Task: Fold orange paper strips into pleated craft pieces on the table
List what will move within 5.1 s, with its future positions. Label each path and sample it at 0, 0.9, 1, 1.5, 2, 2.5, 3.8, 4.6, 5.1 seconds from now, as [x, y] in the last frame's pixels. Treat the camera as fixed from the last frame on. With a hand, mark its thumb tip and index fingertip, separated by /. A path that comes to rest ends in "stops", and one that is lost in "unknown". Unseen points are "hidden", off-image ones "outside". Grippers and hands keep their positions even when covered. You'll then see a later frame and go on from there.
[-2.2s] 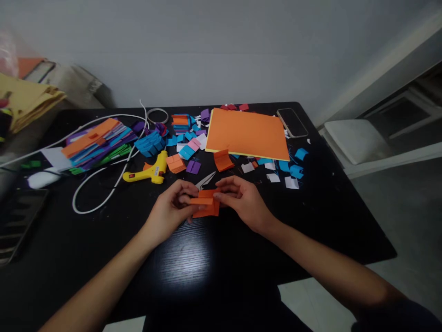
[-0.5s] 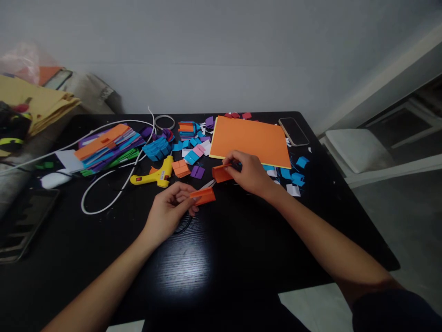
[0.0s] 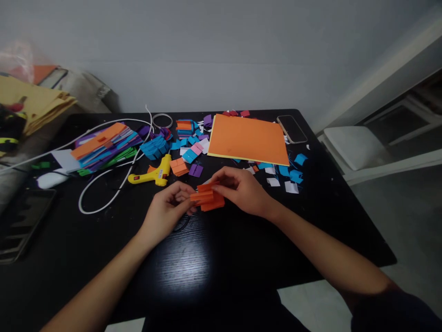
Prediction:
small pleated orange paper piece: [202, 197] [209, 209] [209, 211] [224, 180] [224, 174] stops
small folded orange paper piece: [213, 199] [211, 215] [212, 216] [226, 183] [225, 175] stops
left hand: [202, 198]/[195, 196] [206, 210]/[200, 206] [204, 211]/[202, 206] [206, 199]/[205, 197] stops
right hand: [212, 188]/[209, 184] [213, 206]/[213, 198] [215, 208]/[214, 199] [228, 179]/[224, 174] [238, 154]/[229, 152] [225, 151]/[225, 148] [231, 154]/[235, 134] [234, 151]/[237, 142] [246, 160]/[241, 140]

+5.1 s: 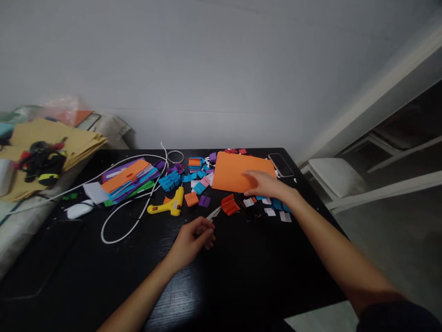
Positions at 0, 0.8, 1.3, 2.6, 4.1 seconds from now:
large orange paper sheet: [244, 173] [246, 152] [234, 175] [228, 193] [226, 208]
left hand: [218, 229]/[214, 229] [215, 222]/[213, 223] [210, 170]/[209, 169] [178, 175]/[184, 176] [207, 184]/[199, 180]
right hand: [247, 192]/[242, 174] [272, 157]/[267, 159] [263, 155]/[262, 161] unknown

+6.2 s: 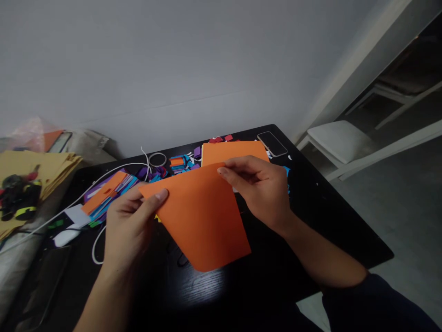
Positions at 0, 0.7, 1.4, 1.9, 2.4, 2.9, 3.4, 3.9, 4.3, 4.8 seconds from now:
large orange paper sheet: [202, 214] [200, 218] [194, 232] [197, 255] [195, 224] [191, 206] [193, 208] [193, 217] stops
right hand: [219, 171]/[220, 167] [219, 167]/[222, 167] [220, 174]/[223, 169] [207, 189]/[213, 193] [218, 211]/[219, 202] [212, 188]/[214, 174] [209, 191]/[197, 180] [210, 194]/[192, 188] stops

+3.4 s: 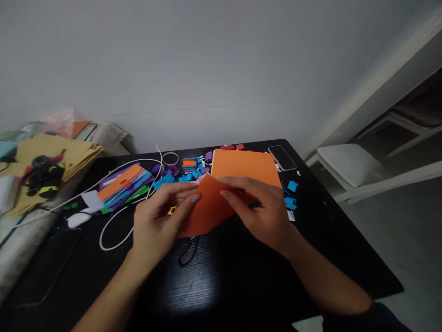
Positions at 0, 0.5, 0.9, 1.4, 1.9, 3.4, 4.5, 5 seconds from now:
large orange paper sheet: [209, 207] [210, 214] [209, 213] [209, 213] [209, 212] [196, 207] [212, 238] [230, 278]
left hand: [197, 197]/[195, 185] [196, 202]/[198, 187] [197, 202]/[197, 187] [197, 202]/[196, 188] [197, 203]/[198, 189] [163, 180]/[163, 182] [183, 210]/[187, 200] [198, 238]/[195, 247]
right hand: [225, 192]/[217, 181] [227, 195]/[214, 186] [227, 197]/[213, 186] [226, 198]/[213, 187] [226, 199]/[213, 189] [234, 178]/[238, 174] [229, 205]/[233, 208] [220, 246]/[221, 249]

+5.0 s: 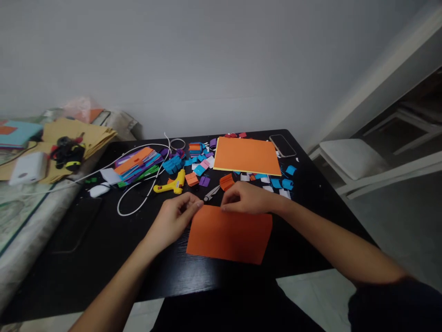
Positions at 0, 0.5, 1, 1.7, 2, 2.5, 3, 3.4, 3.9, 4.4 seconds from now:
large orange paper sheet: [229, 234] [234, 239] [241, 226] [236, 228] [234, 229] [235, 230] [238, 230] [236, 230] [236, 229] [235, 232]
left hand: [203, 201]/[200, 211] [205, 210]/[201, 220] [213, 225]/[216, 211] [219, 233]/[222, 218] [224, 231]/[222, 218] [227, 230]/[222, 217] [233, 227]/[226, 205] [216, 227]/[207, 211] stops
right hand: [222, 210]/[223, 214] [263, 206]/[263, 210] [243, 249]/[234, 246] [235, 226]/[224, 216] [235, 228]/[222, 216] [246, 215]/[238, 208] [255, 212]/[247, 205] [256, 212]/[249, 204] [245, 209]/[243, 208] [226, 205]/[230, 211]

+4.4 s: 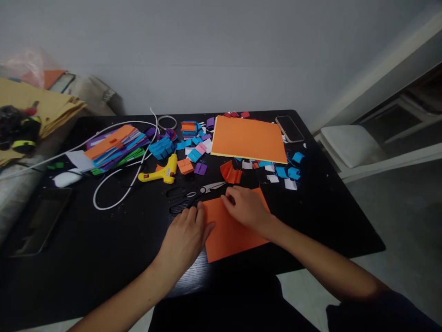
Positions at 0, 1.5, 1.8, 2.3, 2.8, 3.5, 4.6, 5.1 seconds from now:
left hand: [211, 221]/[202, 203] [213, 222]/[203, 205] [207, 224]/[199, 209] [229, 228]/[230, 210] [203, 232]/[204, 214] stops
right hand: [225, 195]/[229, 202] [266, 186]/[273, 196] [244, 201]/[243, 204] [236, 215]/[227, 208] [238, 212]/[229, 208] [245, 207]/[236, 204] [281, 168]/[275, 166] [224, 219]/[215, 211]

